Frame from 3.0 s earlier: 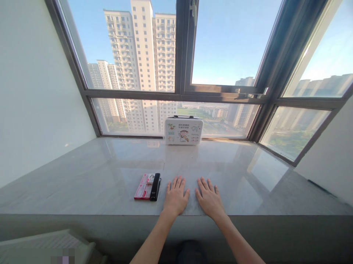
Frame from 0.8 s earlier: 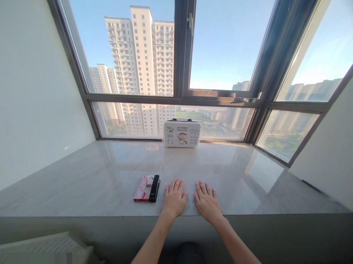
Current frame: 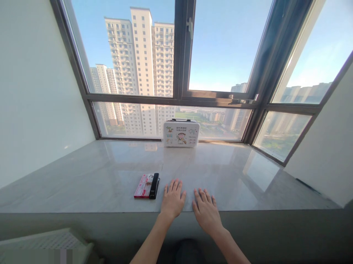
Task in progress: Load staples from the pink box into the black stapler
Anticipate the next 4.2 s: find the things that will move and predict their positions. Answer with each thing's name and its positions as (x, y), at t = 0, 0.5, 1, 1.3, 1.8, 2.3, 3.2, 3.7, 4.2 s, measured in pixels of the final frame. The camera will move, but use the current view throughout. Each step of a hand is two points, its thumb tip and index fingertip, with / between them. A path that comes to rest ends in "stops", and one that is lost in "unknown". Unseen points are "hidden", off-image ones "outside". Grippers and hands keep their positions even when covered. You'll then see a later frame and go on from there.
black stapler: (154, 186) (153, 185) (183, 185) (186, 179) (192, 182) stops
pink staple box: (146, 191) (146, 191) (146, 191) (146, 191) (161, 194) (177, 197) (182, 194) (188, 195) (186, 191)
strip of metal staples: hidden hidden hidden hidden hidden hidden hidden (191, 193) (183, 180)
left hand: (185, 192)/(183, 182) (182, 218)/(181, 202) (181, 202)/(181, 189) (186, 199)/(185, 187) (167, 193)/(164, 181) (175, 201)/(179, 191) (179, 198)/(181, 187) (182, 191)/(183, 190) (178, 185)/(177, 183)
right hand: (194, 201)/(195, 190) (154, 183)/(161, 174) (182, 186)/(178, 177) (184, 178)/(183, 173) (214, 184)/(211, 182) (184, 191)/(185, 197) (190, 191)/(188, 192) (193, 197)/(191, 192) (184, 180)/(183, 180)

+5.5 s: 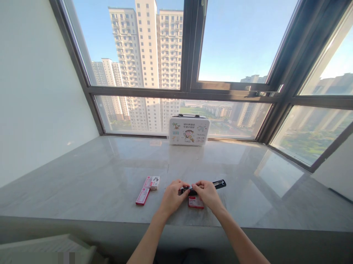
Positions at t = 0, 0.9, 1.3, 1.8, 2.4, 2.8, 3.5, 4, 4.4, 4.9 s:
black stapler: (200, 188) (201, 187) (204, 193) (194, 190) (219, 202) (204, 199) stops
pink staple box: (196, 202) (196, 202) (196, 202) (196, 202) (193, 204) (198, 206) (199, 214) stops
pink staple box: (142, 197) (142, 197) (142, 197) (142, 197) (142, 197) (142, 197) (166, 209) (199, 204) (203, 209) (203, 209)
pink staple box: (148, 183) (148, 183) (148, 183) (148, 183) (148, 183) (148, 183) (148, 183) (148, 183) (146, 186) (177, 204)
left hand: (189, 190)/(190, 187) (190, 194)/(188, 190) (193, 198)/(192, 192) (189, 195)/(190, 190) (191, 214)/(197, 196) (194, 210)/(195, 191) (169, 216)/(168, 206) (198, 211)/(196, 190) (145, 194)/(146, 187) (179, 212)/(177, 196)
right hand: (193, 184)/(194, 189) (198, 190)/(197, 195) (215, 183)/(213, 182) (196, 193)/(199, 191) (219, 197)/(213, 198) (205, 193)/(201, 191) (206, 200)/(203, 196) stops

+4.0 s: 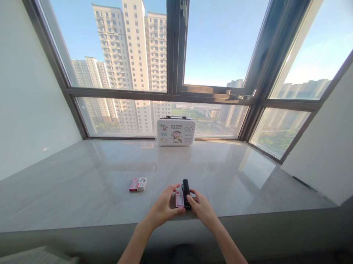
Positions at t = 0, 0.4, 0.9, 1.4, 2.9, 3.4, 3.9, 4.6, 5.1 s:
black stapler: (186, 194) (186, 194) (187, 194) (188, 193) (211, 185) (217, 186) (222, 186) stops
pink staple box: (180, 198) (181, 201) (181, 201) (181, 201) (205, 197) (218, 196) stops
pink staple box: (134, 185) (132, 188) (161, 201) (180, 196) (204, 189) (216, 188) stops
small white printed box: (142, 183) (142, 183) (142, 183) (142, 183) (201, 179) (211, 178) stops
left hand: (181, 206)/(179, 186) (130, 195)/(132, 189) (162, 208)/(161, 194) (184, 208)/(181, 187) (202, 178)/(201, 194) (206, 173)/(207, 188) (166, 175)/(167, 174) (167, 186)/(166, 177) (167, 187)/(166, 177)
right hand: (187, 195)/(187, 192) (188, 195)/(188, 190) (188, 195)/(187, 191) (190, 194)/(188, 191) (209, 202)/(208, 196) unknown

